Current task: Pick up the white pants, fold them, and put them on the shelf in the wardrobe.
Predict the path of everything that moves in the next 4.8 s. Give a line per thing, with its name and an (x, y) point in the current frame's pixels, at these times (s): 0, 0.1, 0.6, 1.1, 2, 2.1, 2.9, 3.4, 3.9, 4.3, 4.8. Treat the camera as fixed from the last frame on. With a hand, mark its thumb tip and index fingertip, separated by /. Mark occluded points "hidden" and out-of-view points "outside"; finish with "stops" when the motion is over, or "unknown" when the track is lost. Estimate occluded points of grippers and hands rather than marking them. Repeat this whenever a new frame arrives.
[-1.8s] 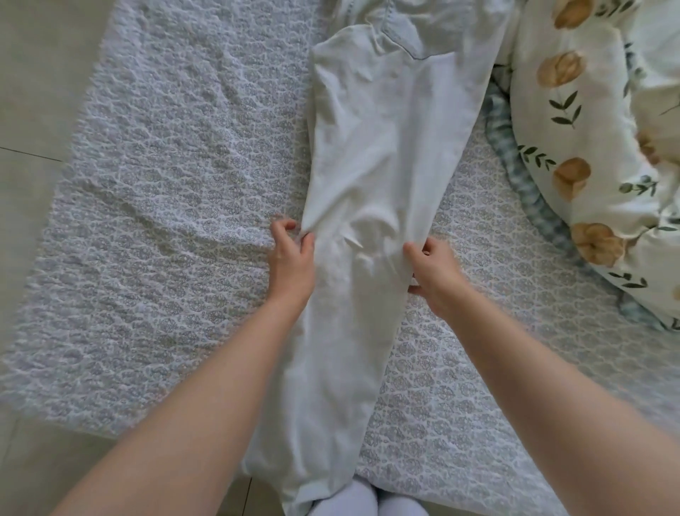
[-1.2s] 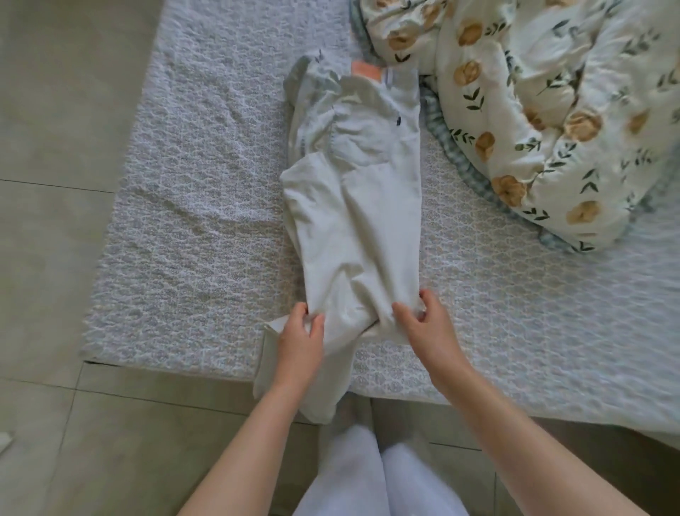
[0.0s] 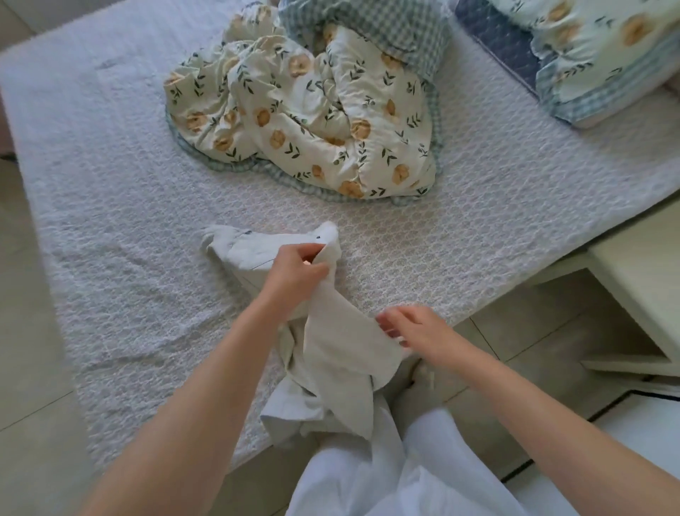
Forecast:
white pants: (329, 325) (334, 327) (442, 317) outside outside outside outside hidden hidden hidden hidden
left hand: (321, 270)/(340, 257) (345, 268)/(369, 248) (530, 254)/(592, 240) outside outside outside unknown
right hand: (384, 310)/(379, 330) (410, 272)/(398, 288) (528, 273)/(515, 262) outside outside outside outside outside unknown

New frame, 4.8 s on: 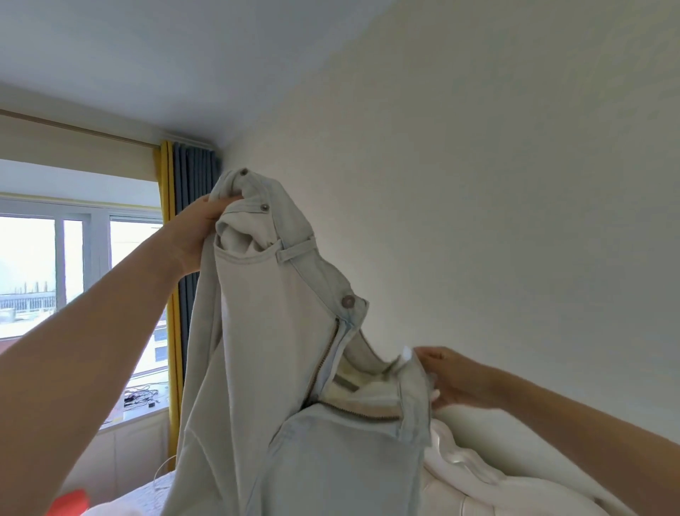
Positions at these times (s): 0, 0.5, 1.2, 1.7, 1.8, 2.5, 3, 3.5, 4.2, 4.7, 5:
white pants: (292, 372) (322, 407) (362, 457) (395, 499) (381, 494) outside outside outside outside outside outside
left hand: (258, 196)/(266, 204) (208, 269)/(209, 268) (215, 331)/(214, 310) (229, 286)/(236, 279) (210, 304)/(220, 301) outside outside outside outside outside outside
right hand: (409, 359)/(399, 375) (399, 275)/(436, 277) (432, 260)/(437, 275) (472, 217)/(474, 242) (443, 243)/(447, 266) outside outside outside outside outside outside

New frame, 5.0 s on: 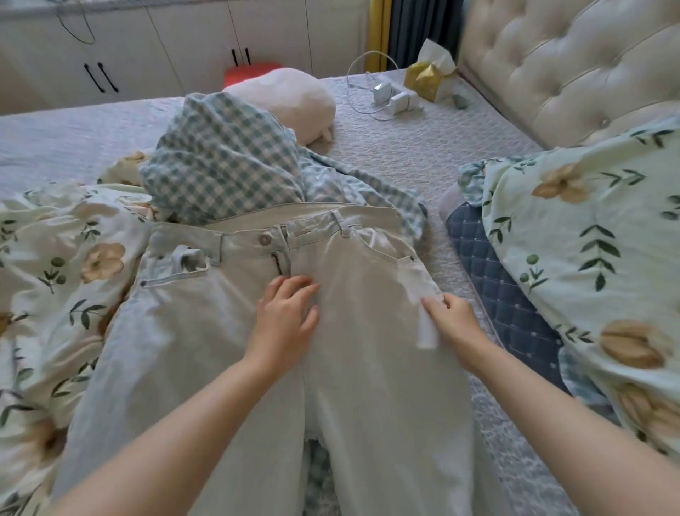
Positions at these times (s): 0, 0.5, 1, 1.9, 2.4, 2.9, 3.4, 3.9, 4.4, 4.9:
white pants: (292, 378) (245, 408) (179, 404) (167, 455) (150, 511) outside outside outside outside outside
left hand: (317, 306)/(317, 289) (263, 230)/(295, 261) (143, 277)/(140, 281) (122, 336)/(125, 327) (110, 391)/(117, 382) (81, 468)/(92, 452) outside outside outside outside
right hand: (422, 299)/(424, 311) (284, 302)/(284, 277) (105, 367)/(136, 330) (57, 453)/(98, 439) outside outside outside outside outside outside

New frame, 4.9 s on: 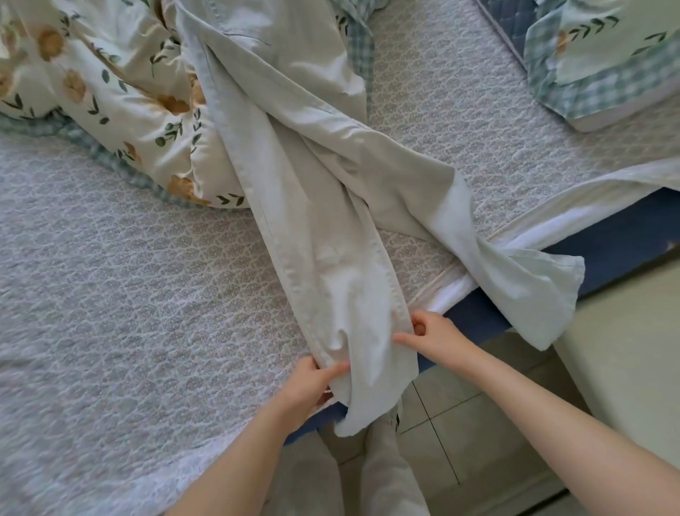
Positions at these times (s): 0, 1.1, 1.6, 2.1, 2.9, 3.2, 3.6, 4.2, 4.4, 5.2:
white pants: (324, 191) (339, 209) (340, 194) (337, 183) (357, 197) (328, 206) (332, 213) (323, 220) (323, 222) (322, 226)
left hand: (356, 359)/(355, 353) (382, 443)/(379, 420) (340, 429)/(337, 437) (410, 284)/(407, 291) (410, 251)/(395, 263) (342, 298)/(339, 294) (349, 243)/(306, 247) (313, 289)/(318, 283) (293, 314)/(296, 303) (320, 387)/(322, 381)
right hand: (392, 334)/(398, 334) (434, 385)/(425, 379) (483, 358)/(492, 369) (506, 269)/(498, 264) (466, 435)/(464, 418) (462, 416)/(458, 414) (416, 338)/(431, 347) (385, 441)/(391, 439) (364, 467)/(363, 463) (419, 374)/(430, 368)

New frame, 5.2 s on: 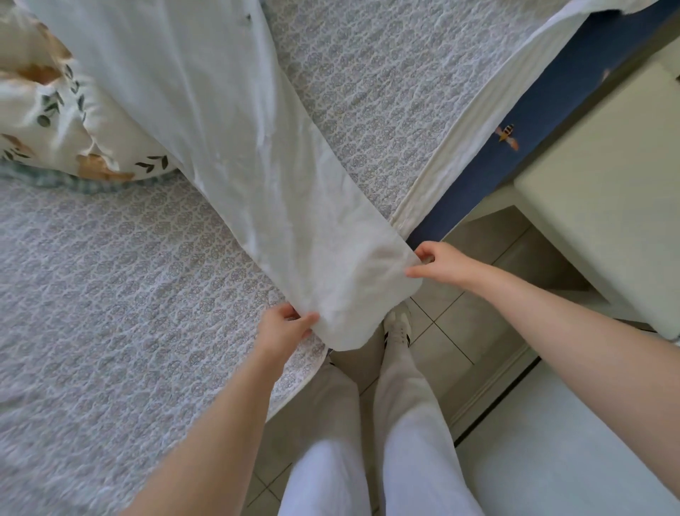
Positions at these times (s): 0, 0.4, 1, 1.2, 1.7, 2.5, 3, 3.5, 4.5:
white pants: (260, 160) (260, 157) (262, 132) (271, 141) (289, 164) (299, 182) (261, 146) (236, 112) (250, 87)
left hand: (315, 317)/(316, 311) (328, 314)/(321, 301) (373, 351)/(367, 331) (401, 375)/(384, 346) (415, 392)/(395, 353) (416, 404)/(369, 367) (321, 317)/(331, 303) (291, 256)/(282, 257) (359, 316)/(316, 264)
right hand: (403, 273)/(411, 264) (411, 278)/(411, 242) (457, 273)/(442, 234) (476, 276)/(453, 269) (502, 312)/(488, 310) (489, 296)/(485, 292) (421, 209)/(423, 211) (363, 197)/(363, 204) (463, 211)/(422, 180)

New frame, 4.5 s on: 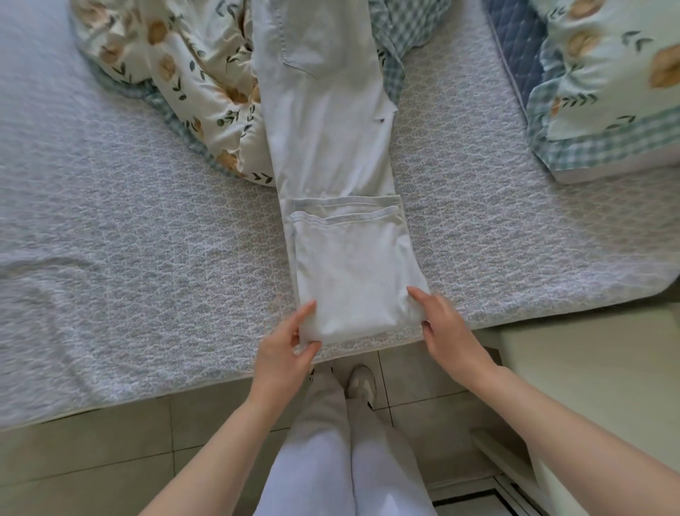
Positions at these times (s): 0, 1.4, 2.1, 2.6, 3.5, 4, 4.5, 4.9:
white pants: (338, 181) (346, 188) (341, 192) (348, 188) (347, 187) (344, 192) stops
left hand: (318, 346)/(312, 297) (312, 199)/(312, 203) (305, 278)/(309, 280) (330, 218)/(325, 197) (383, 223)/(387, 211) (387, 208)/(383, 197) (293, 235)/(330, 222) (301, 228)/(334, 217)
right hand: (427, 324)/(411, 288) (405, 204)/(413, 201) (385, 264)/(389, 258) (419, 220)/(423, 223) (378, 216)/(382, 210) (411, 206)/(404, 215) (408, 235)/(366, 229) (396, 234)/(364, 227)

